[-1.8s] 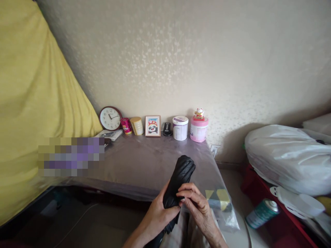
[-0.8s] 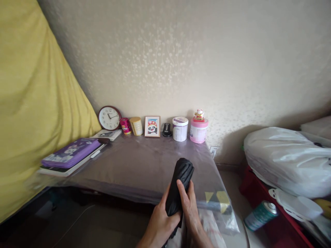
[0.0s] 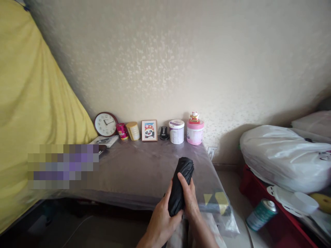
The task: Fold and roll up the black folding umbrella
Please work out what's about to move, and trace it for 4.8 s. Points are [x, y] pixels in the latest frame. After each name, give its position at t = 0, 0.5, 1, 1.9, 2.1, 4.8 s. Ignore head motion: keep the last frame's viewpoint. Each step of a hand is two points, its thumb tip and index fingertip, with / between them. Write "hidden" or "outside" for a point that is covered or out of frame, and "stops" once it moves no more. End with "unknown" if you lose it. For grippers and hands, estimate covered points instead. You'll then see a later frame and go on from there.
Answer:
black folding umbrella: [178, 189] [176, 189] [174, 188] [169, 179] [166, 178] hidden
left hand: [180, 210]/[172, 181] [174, 188]/[181, 199] [169, 182]/[175, 202] [160, 194]/[153, 178] [156, 187]/[151, 175] unknown

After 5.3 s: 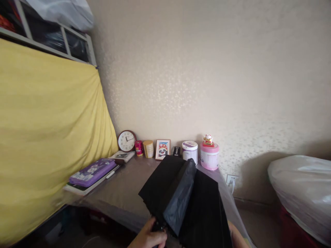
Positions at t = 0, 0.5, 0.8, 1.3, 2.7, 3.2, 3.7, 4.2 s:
black folding umbrella: [182, 201] [184, 206] [185, 206] [193, 213] [185, 214] [184, 214] [183, 215] [181, 205]
left hand: [166, 236]/outside [174, 235]/[173, 220] [172, 230]/[171, 212] [172, 231]/[166, 208] outside/[173, 218] unknown

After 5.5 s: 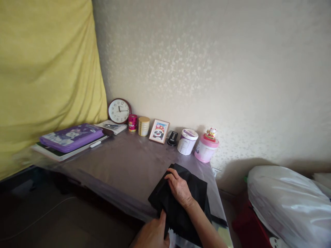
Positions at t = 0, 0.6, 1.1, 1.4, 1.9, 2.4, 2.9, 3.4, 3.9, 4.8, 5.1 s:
left hand: [164, 237]/[165, 208] [166, 233]/[158, 198] unknown
right hand: [171, 179]/[165, 178] [168, 179]/[164, 179] [167, 179]/[163, 179] [166, 179]/[162, 179] [165, 186]/[163, 187] [186, 170]/[183, 169] [211, 208]/[199, 198] [198, 187]/[194, 185] [173, 177]/[170, 175] [168, 177]/[165, 176] [172, 181]/[168, 178]

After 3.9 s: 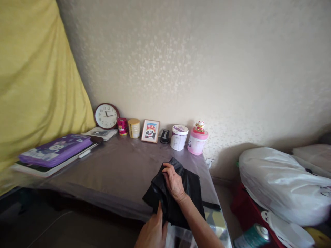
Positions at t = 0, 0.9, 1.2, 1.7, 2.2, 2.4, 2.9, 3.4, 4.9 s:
black folding umbrella: [173, 200] [173, 199] [173, 200] [173, 193] [172, 194] [171, 196] [175, 193] [175, 193] [171, 201]
left hand: [164, 223]/[161, 200] [160, 224]/[169, 201] [161, 224]/[167, 201] [160, 223]/[166, 200] [161, 224]/[164, 200] [161, 224]/[164, 200] [162, 223]/[161, 200] [162, 222]/[162, 199] [163, 224]/[160, 208]
right hand: [165, 173]/[162, 171] [161, 174]/[158, 173] [165, 177]/[160, 174] [176, 165]/[173, 162] [168, 166]/[166, 167] [162, 175]/[161, 176] [195, 172]/[190, 169] [206, 204]/[195, 198] [165, 177]/[161, 177]

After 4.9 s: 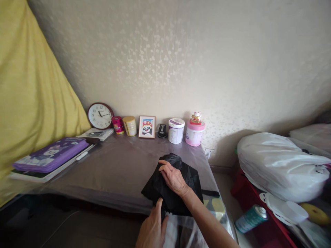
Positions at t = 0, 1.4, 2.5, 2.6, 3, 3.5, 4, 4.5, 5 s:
black folding umbrella: [171, 193] [172, 185] [173, 184] [174, 184] [173, 184] [172, 185] [168, 189] stops
left hand: [164, 215]/[161, 200] [163, 214]/[165, 194] [162, 212]/[163, 193] [162, 213]/[163, 193] [163, 212]/[163, 193] [165, 208]/[159, 191] [162, 214]/[161, 197] [163, 215]/[158, 190] [164, 214]/[164, 193]
right hand: [163, 171]/[159, 171] [175, 159]/[172, 156] [203, 180]/[196, 176] [202, 184]/[195, 180] [202, 191]/[194, 190] [195, 178]/[189, 177] [167, 169]/[162, 168] [162, 171]/[158, 171] [163, 175]/[159, 172]

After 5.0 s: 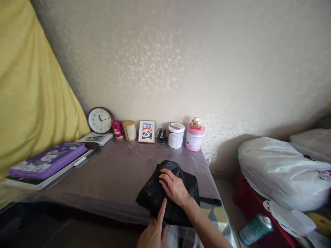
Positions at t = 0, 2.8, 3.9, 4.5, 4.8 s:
black folding umbrella: [167, 196] [176, 199] [170, 205] stops
left hand: [163, 224]/[164, 201] [161, 226]/[156, 203] [161, 232]/[153, 205] [162, 232]/[164, 209] [162, 232]/[162, 208]
right hand: [162, 182]/[158, 179] [201, 204]/[191, 199] [161, 181]/[158, 181] [160, 182]/[158, 183] [162, 188]/[157, 185]

